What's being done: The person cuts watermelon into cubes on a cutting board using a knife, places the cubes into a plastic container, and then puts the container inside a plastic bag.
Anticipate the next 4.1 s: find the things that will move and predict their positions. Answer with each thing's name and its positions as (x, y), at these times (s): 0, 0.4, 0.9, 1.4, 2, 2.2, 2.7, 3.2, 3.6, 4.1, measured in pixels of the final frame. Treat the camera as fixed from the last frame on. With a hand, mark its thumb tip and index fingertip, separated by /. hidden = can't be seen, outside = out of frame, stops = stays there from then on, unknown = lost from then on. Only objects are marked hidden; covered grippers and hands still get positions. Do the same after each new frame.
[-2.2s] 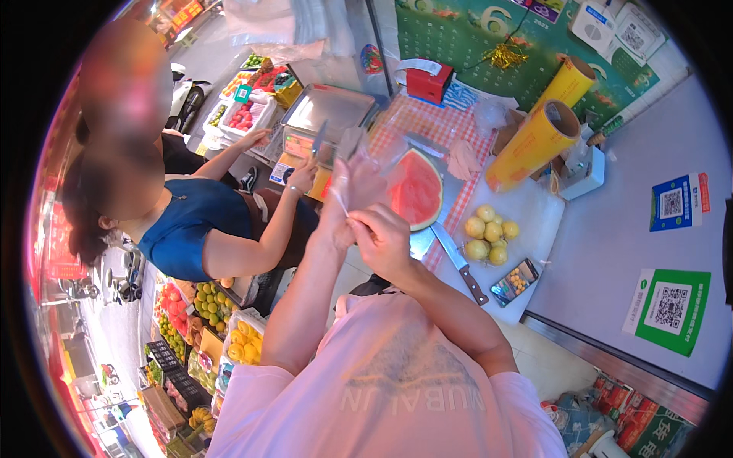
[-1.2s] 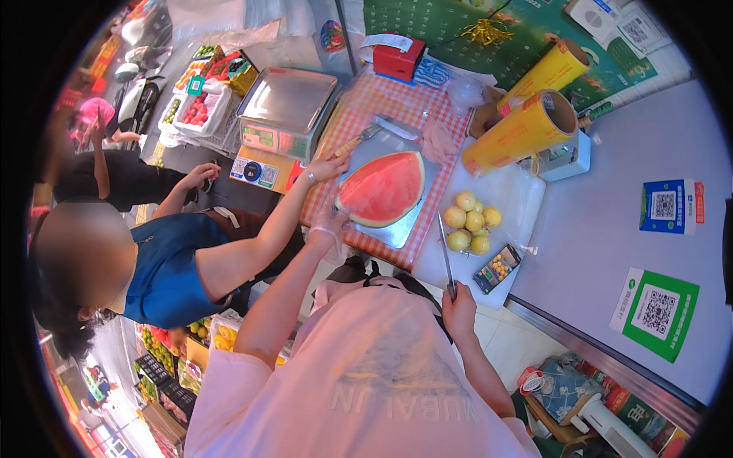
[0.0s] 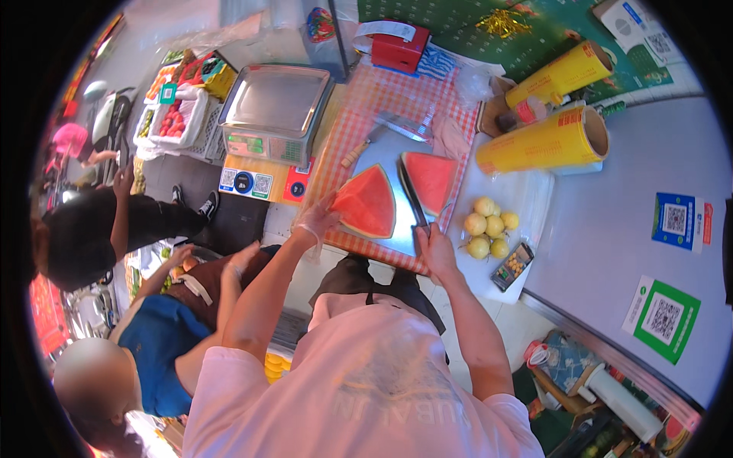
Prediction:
large knife with brown handle: (415, 204) (388, 207) (372, 245) (388, 238) (404, 232) (403, 261) (415, 246) (431, 242) (390, 218) (412, 266)
left hand: (339, 216)/(337, 192) (365, 234)/(356, 223) (366, 230)/(355, 214) (369, 224)/(352, 209) (371, 221)/(346, 206) (364, 223)/(333, 206) (368, 218)/(339, 199) (357, 218)/(330, 200) (364, 229)/(346, 209) (362, 227)/(348, 212)
right hand: (420, 230)/(428, 233) (392, 242)/(401, 241) (372, 257)/(382, 257) (383, 246)/(391, 248) (395, 239)/(401, 242) (403, 278)/(408, 279) (403, 252)/(403, 259) (422, 260)/(423, 269) (386, 238)/(393, 243) (415, 288)/(421, 289)

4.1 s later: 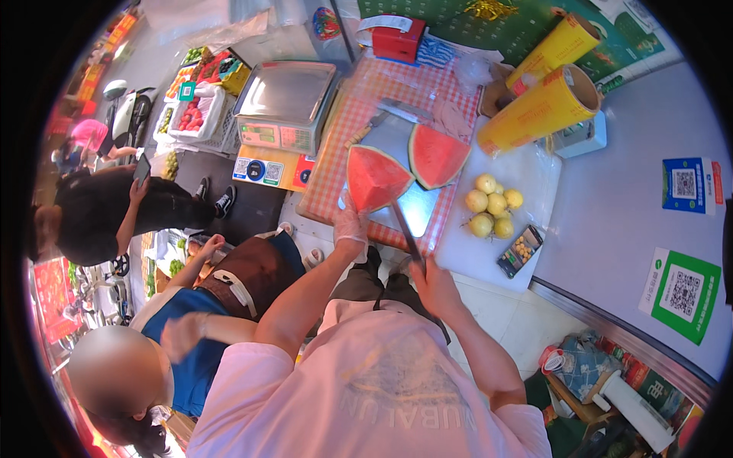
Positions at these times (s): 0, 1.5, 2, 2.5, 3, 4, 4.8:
large knife with brown handle: (407, 235) (424, 247) (407, 183) (383, 195) (403, 248) (434, 201) (409, 225)
left hand: (366, 208)/(353, 192) (375, 205)/(343, 185) (362, 204)/(347, 190) (375, 210)/(363, 200) stops
right hand: (415, 265)/(422, 268) (437, 264)/(436, 272) (411, 211)/(414, 220) (382, 207)/(392, 210) (416, 272)/(426, 275) (437, 225)/(442, 237) (409, 229)/(412, 240)

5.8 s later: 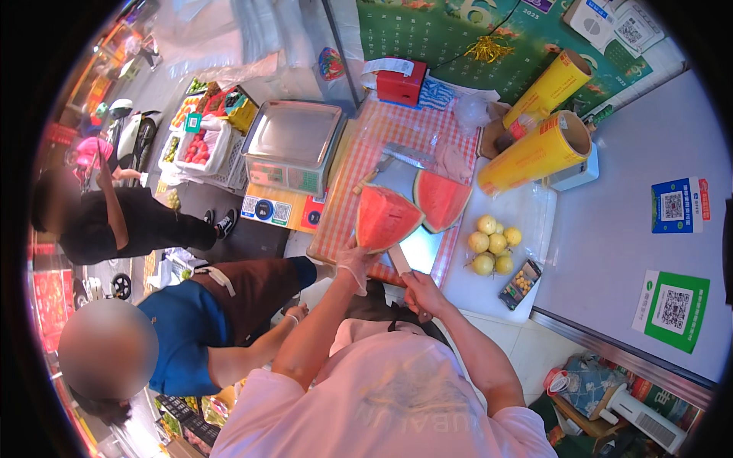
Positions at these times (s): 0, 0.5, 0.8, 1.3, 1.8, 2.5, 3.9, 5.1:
large knife with brown handle: (402, 267) (383, 182) (371, 163) (378, 160) (397, 160) (424, 162) (461, 245) (405, 226)
watermelon wedge: (385, 218) (389, 128) (380, 126) (366, 131) (364, 134) (357, 122) hidden hidden
watermelon wedge: (441, 199) (441, 199) (441, 199) (441, 199) (441, 199) (441, 199) (441, 199) (390, 218)
left hand: (370, 240)/(370, 228) (365, 133)/(364, 133) (364, 118)/(356, 121) (339, 131)/(337, 127) (342, 124)/(339, 128) (333, 134)/(333, 135) (331, 321)/(334, 318) (376, 246)/(366, 229)
right hand: (405, 271)/(401, 282) (386, 177)/(372, 188) (376, 161)/(362, 167) (380, 184)/(381, 195) (365, 183)/(367, 186) (421, 184)/(411, 193) (451, 275)/(453, 274) (409, 257)/(415, 253)

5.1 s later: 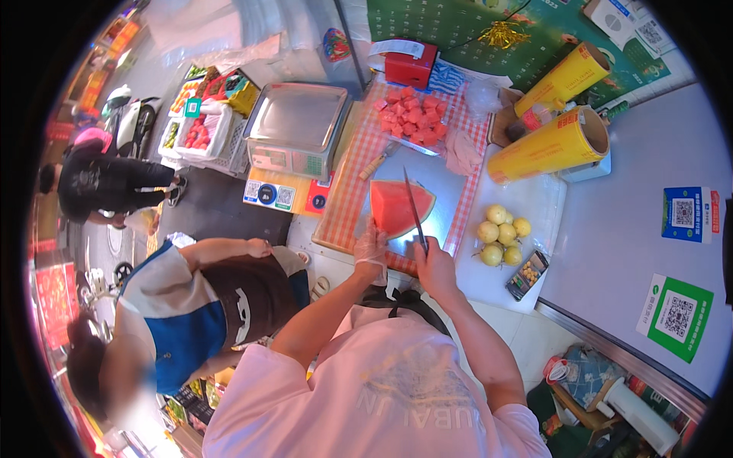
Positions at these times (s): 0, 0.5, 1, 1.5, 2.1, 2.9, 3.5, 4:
large knife with brown handle: (415, 214) (392, 224) (412, 219) (420, 221) (441, 220) (445, 235) (401, 227) (419, 216)
right hand: (417, 246)/(424, 242) (392, 243)/(401, 246) (414, 252)/(421, 256) (424, 258)/(428, 263) (447, 250)/(447, 254) (449, 266)/(450, 272) (401, 240)/(408, 243) (422, 236)/(426, 242)

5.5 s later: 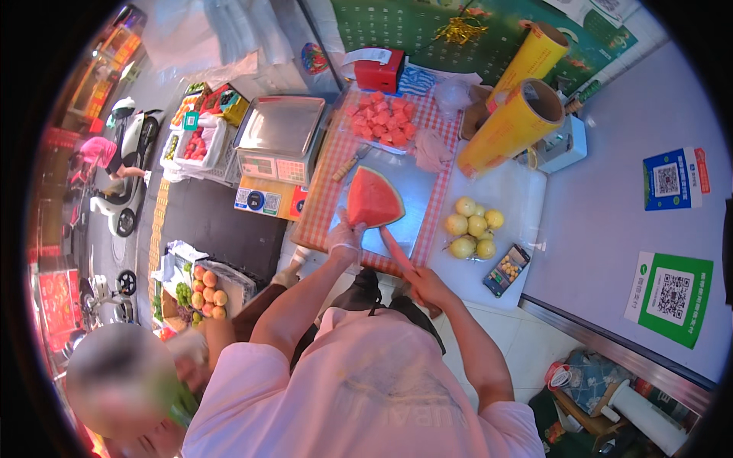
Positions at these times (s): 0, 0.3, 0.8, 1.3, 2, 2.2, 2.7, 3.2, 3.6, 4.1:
large knife with brown handle: (400, 258) (432, 241) (386, 198) (382, 245) (390, 231) (393, 252) (419, 216) (398, 247) (403, 252) (391, 266)
left hand: (362, 226)/(340, 212) (358, 225)/(335, 215) (370, 231)/(353, 220) (371, 230)/(352, 216) (369, 231)/(349, 216) (374, 229)/(354, 215) (368, 228)/(348, 212) (365, 228)/(349, 210) (361, 226)/(359, 213) (369, 218)/(370, 207)
right hand: (406, 271)/(407, 282) (431, 265)/(428, 273) (389, 219)/(396, 224) (383, 255)/(390, 259) (394, 245)/(398, 255) (396, 269)/(399, 277) (420, 239)/(423, 246) (398, 256)/(398, 265) stops

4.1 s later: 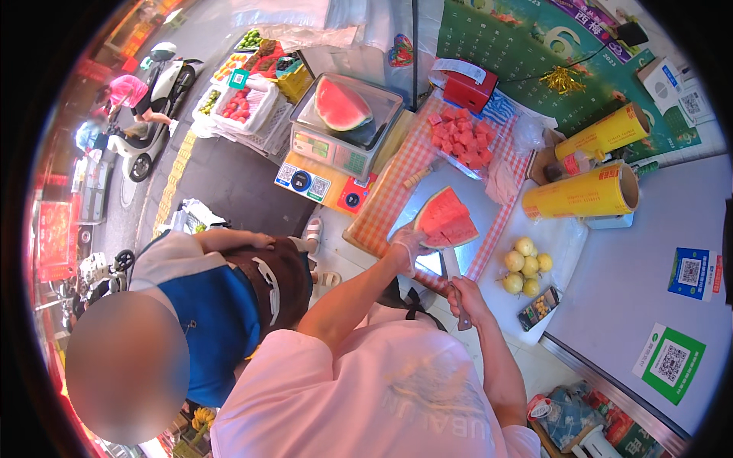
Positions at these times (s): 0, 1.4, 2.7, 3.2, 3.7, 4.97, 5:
large knife with brown handle: (442, 285) (496, 149) (466, 165) (479, 163) (460, 216) (483, 235) (482, 235)
watermelon wedge: (444, 220) (421, 131) (430, 130) (409, 143) (374, 298) hidden hidden
left hand: (427, 232)/(428, 220) (403, 117)/(406, 122) (411, 132)/(410, 136) (400, 164)/(400, 161) (367, 321)/(363, 311) (398, 198)/(391, 206) (400, 194)/(393, 202)
right hand: (454, 278)/(449, 285) (501, 167)/(503, 167) (478, 184)/(481, 186) (493, 188)/(496, 194) (463, 235)/(461, 240) (466, 253)/(461, 258) (465, 252)/(460, 256)

